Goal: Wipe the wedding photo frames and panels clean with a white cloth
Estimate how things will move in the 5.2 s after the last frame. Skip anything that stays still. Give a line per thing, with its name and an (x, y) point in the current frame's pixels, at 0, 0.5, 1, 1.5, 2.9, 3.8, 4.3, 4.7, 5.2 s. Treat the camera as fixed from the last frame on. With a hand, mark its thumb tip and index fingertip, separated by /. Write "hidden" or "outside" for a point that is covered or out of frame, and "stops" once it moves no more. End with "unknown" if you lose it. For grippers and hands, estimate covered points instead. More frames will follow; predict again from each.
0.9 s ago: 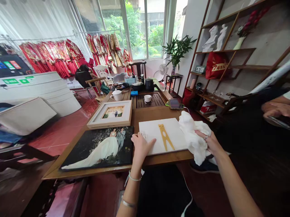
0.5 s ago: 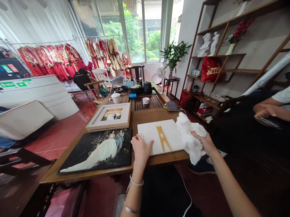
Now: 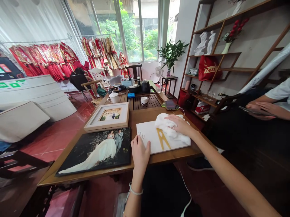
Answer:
white cloth: (171, 128) (178, 139) (169, 123) (175, 143) (166, 136) (158, 138) (156, 128) (147, 131) (154, 133)
left hand: (147, 142)/(141, 135) (147, 141)/(141, 136) (147, 141)/(141, 135) (147, 142)/(141, 135) (147, 142)/(141, 135) (144, 144)/(145, 138) (144, 142)/(142, 136) (140, 145)/(139, 135) (143, 142)/(135, 133)
right hand: (171, 126)/(164, 119) (175, 150)/(170, 132) (165, 121)/(164, 115) (174, 148)/(167, 137) (166, 146)/(161, 127) (156, 149)/(151, 133) (150, 133)/(150, 121) (140, 138)/(139, 125) (149, 139)/(146, 126)

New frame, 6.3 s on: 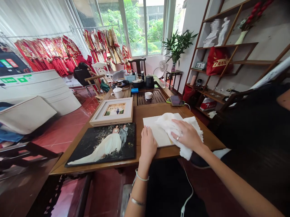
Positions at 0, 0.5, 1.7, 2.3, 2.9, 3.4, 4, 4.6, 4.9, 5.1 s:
white cloth: (180, 131) (177, 117) (179, 118) (185, 129) (178, 119) (186, 131) (172, 118) (181, 133) (170, 122) (167, 116)
left hand: (151, 137)/(150, 128) (152, 134)/(152, 126) (154, 134)/(150, 125) (151, 133)/(150, 125) (151, 133)/(150, 125) (151, 132)/(150, 125) (151, 133)/(151, 125) (150, 130)/(151, 125) stops
right hand: (171, 134)/(168, 122) (171, 115)/(171, 108) (174, 119)/(173, 111) (182, 132)/(178, 121) (173, 119)/(171, 111) (181, 135)/(177, 124) (165, 117)/(165, 110) (177, 137)/(172, 126) (165, 122)/(163, 114) (160, 116)/(161, 109)

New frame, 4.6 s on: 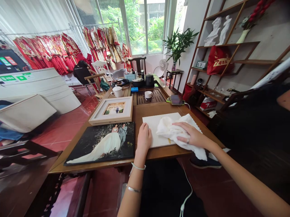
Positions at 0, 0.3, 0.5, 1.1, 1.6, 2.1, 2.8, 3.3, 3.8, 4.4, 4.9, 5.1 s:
white cloth: (181, 133) (170, 121) (166, 115) (172, 132) (165, 123) (160, 125) (177, 132) (176, 116) (182, 124) (184, 125) (177, 117) (183, 126)
right hand: (176, 137)/(171, 125) (164, 121)/(163, 113) (160, 115)/(160, 108) (164, 140)/(161, 128) (157, 123)/(158, 116) (147, 125)/(148, 118) (167, 131)/(167, 119) (169, 115)/(168, 107) (174, 123)/(172, 114) (177, 125)/(174, 117) (170, 117)/(169, 109) (177, 127)/(173, 118)

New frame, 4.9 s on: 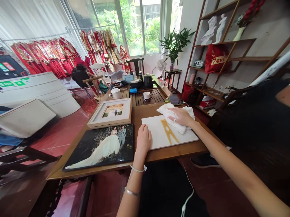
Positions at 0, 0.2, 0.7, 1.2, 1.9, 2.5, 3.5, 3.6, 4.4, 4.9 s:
white cloth: (176, 118) (183, 127) (183, 129) (173, 116) (179, 133) (167, 119) (167, 125) (165, 120) (167, 131) (159, 121)
right hand: (170, 117)/(168, 110) (176, 128)/(172, 119) (176, 129)/(172, 120) (165, 114)/(164, 109) (171, 135)/(166, 126) (158, 118)/(158, 112) (159, 127)/(157, 118) (157, 121)/(157, 114) (163, 138)/(160, 128) (149, 123)/(147, 114)

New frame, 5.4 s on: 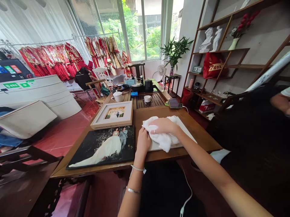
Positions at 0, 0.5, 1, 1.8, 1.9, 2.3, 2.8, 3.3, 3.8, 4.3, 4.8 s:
white cloth: (161, 133) (157, 127) (167, 142) (170, 128) (168, 125) (173, 132) (181, 126) (173, 126) (183, 129) (176, 120) (189, 142)
right hand: (151, 132)/(150, 129) (147, 129)/(142, 125) (154, 147)/(149, 141) (160, 123)/(157, 118) (157, 121)/(156, 115) (163, 139)/(158, 127) (171, 125)/(169, 117) (165, 128)/(161, 120) (174, 129)/(170, 121) (168, 121)/(165, 115) (184, 146)/(176, 139)

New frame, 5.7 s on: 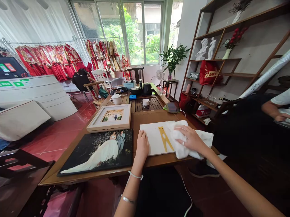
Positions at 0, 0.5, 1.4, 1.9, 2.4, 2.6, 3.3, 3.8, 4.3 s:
white cloth: (188, 139) (179, 133) (179, 145) (172, 126) (158, 137) (167, 151) (158, 131) (166, 152) (155, 134)
left hand: (146, 136)/(148, 132) (145, 137)/(148, 133) (145, 137)/(148, 132) (146, 136)/(148, 133) (147, 138)/(150, 132) (149, 139)/(151, 134) (146, 137)/(149, 131) (151, 140)/(154, 137) (145, 137)/(149, 133)
right hand: (177, 138)/(174, 131) (170, 133)/(167, 126) (175, 151)/(171, 133) (161, 126)/(162, 118) (155, 146)/(150, 133) (164, 162)/(154, 147) (149, 132)/(147, 122) (157, 159)/(149, 145) (149, 138)/(141, 131)

